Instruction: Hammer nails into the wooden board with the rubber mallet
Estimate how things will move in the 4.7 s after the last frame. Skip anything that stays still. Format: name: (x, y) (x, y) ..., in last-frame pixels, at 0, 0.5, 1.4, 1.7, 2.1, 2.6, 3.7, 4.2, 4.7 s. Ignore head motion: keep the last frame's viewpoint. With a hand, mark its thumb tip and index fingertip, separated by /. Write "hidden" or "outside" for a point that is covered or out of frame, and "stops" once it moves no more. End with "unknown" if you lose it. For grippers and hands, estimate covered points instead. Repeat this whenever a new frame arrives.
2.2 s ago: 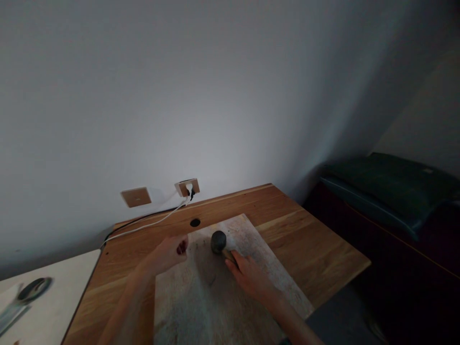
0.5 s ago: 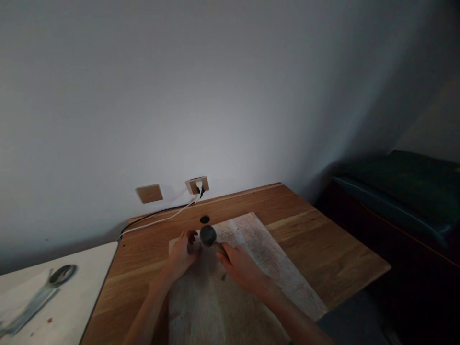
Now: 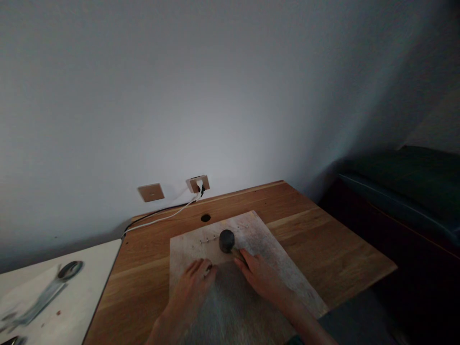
rubber mallet: (236, 254) (235, 254) (224, 253) (212, 247) (207, 246) (202, 251) (250, 273) stops
wooden board: (236, 282) (236, 282) (236, 282) (236, 282) (236, 282) (236, 282) (236, 273) (280, 250) (219, 277)
left hand: (203, 278)/(216, 273) (185, 253)/(195, 253) (191, 244)/(192, 243) (189, 247)/(193, 244) (188, 248)/(191, 238) (184, 249)/(186, 237) unknown
right hand: (236, 260)/(235, 259) (237, 259)/(235, 256) (224, 258)/(223, 264) (210, 250)/(209, 254) (205, 250)/(205, 252) (203, 255)/(203, 254) (275, 289)/(266, 277) (341, 260)/(330, 251) (399, 278)/(407, 271)

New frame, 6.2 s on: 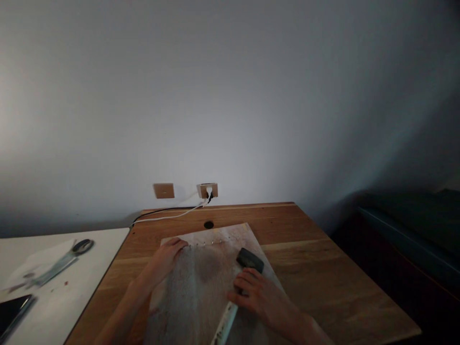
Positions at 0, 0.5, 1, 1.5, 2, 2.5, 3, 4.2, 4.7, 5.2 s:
bunch of small nails: hidden hidden hidden hidden hidden hidden hidden (206, 270) (140, 281) (140, 281)
left hand: (180, 249)/(189, 247) (186, 244)/(189, 248) (189, 244)/(190, 248) (193, 250)/(193, 251) (196, 246)/(199, 249) (204, 245)/(200, 248) (203, 239)/(205, 242) (200, 298)/(203, 272) (198, 287)/(206, 283) (221, 289)/(228, 281)
right hand: (235, 302)/(226, 297) (233, 236)/(233, 232) (231, 240)/(233, 236) (225, 242)/(225, 239) (226, 239)/(221, 244) (216, 242)/(219, 238) (211, 244)/(213, 240) (210, 272)/(204, 272) (244, 295)/(234, 291) (275, 312)/(268, 301)

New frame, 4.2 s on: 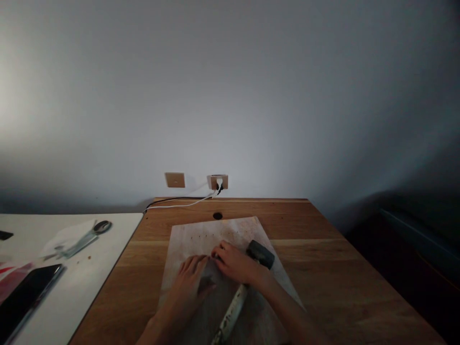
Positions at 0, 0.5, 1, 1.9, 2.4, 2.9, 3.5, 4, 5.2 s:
rubber mallet: (244, 287) (244, 287) (244, 287) (244, 287) (244, 287) (244, 287) (244, 287) (258, 285) (285, 298)
wooden board: (224, 272) (224, 272) (221, 273) (187, 267) (163, 269) (171, 267) (227, 281) stops
bunch of small nails: (214, 259) (153, 262) (153, 262) (153, 262) (153, 262) (153, 262) (153, 262) (231, 269) (229, 271)
left hand: (208, 283)/(212, 260) (206, 273)/(214, 270) (228, 277)/(236, 271) (116, 311)/(121, 291) (83, 314)/(102, 291) (94, 300)/(109, 278) (176, 279)/(178, 275) (222, 261)/(232, 256) (210, 287)/(221, 271)
right hand: (219, 261)/(212, 260) (252, 286)/(243, 281) (283, 306)/(276, 294) (251, 307)/(246, 289) (231, 309)/(226, 290) (226, 298)/(220, 286) (292, 296)/(292, 293) (241, 295)/(237, 299) (280, 309)/(282, 285)

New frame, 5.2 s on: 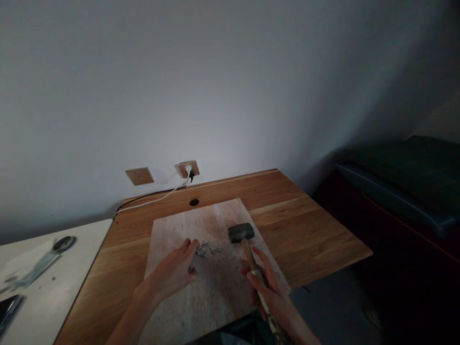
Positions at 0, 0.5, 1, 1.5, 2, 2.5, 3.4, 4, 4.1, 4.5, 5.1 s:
rubber mallet: (250, 259) (249, 259) (347, 258) (262, 248) (248, 253) (198, 257) (224, 249) (238, 249) stops
left hand: (188, 270)/(198, 253) (184, 284)/(199, 278) (195, 285)/(201, 289) (167, 250)/(169, 248) (168, 254)/(173, 253) (168, 255)/(171, 245) (177, 258)/(183, 247) (179, 249)/(189, 247) (177, 249)/(187, 246) (176, 249)/(183, 256) (181, 249)/(187, 245)
right hand: (248, 269)/(253, 248) (252, 269)/(240, 266) (307, 272)/(306, 241) (261, 261)/(259, 259) (255, 274)/(255, 267) (203, 267)/(211, 277) (230, 257)/(235, 262) (242, 259)/(244, 258) stops

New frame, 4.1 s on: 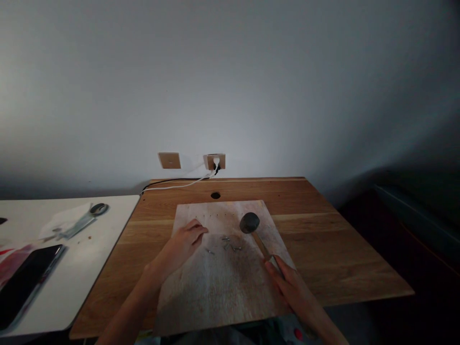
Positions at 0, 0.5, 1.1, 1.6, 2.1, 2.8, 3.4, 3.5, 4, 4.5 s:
rubber mallet: (264, 250) (264, 250) (262, 250) (234, 250) (224, 254) (256, 249) (264, 254) (263, 254) (263, 255) (238, 254)
left hand: (200, 235)/(209, 235) (198, 236)/(204, 244) (203, 237)/(208, 234) (201, 237)/(204, 235) (197, 239)/(201, 226) (209, 242)/(217, 235) (204, 232)/(209, 232) (205, 235)/(209, 235) (209, 237)/(212, 237) (207, 238)/(212, 228)
right hand: (265, 261)/(262, 260) (266, 260)/(262, 259) (265, 262)/(263, 258) (235, 262)/(235, 269) (227, 270)/(226, 271) (256, 261)/(252, 262) (266, 267)/(260, 265) (267, 266)/(261, 265) (266, 266)/(260, 267) (240, 265)/(238, 274)

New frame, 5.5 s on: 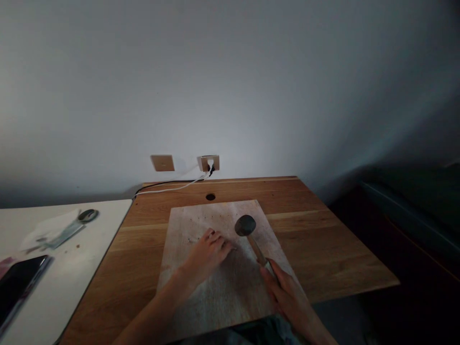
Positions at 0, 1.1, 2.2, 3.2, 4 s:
rubber mallet: hidden (260, 255) (244, 255) (267, 253) (268, 253)
left hand: (223, 248)/(229, 248) (210, 240)/(214, 241) (209, 239)/(216, 225) (217, 245)/(226, 248) (218, 238)/(230, 233)

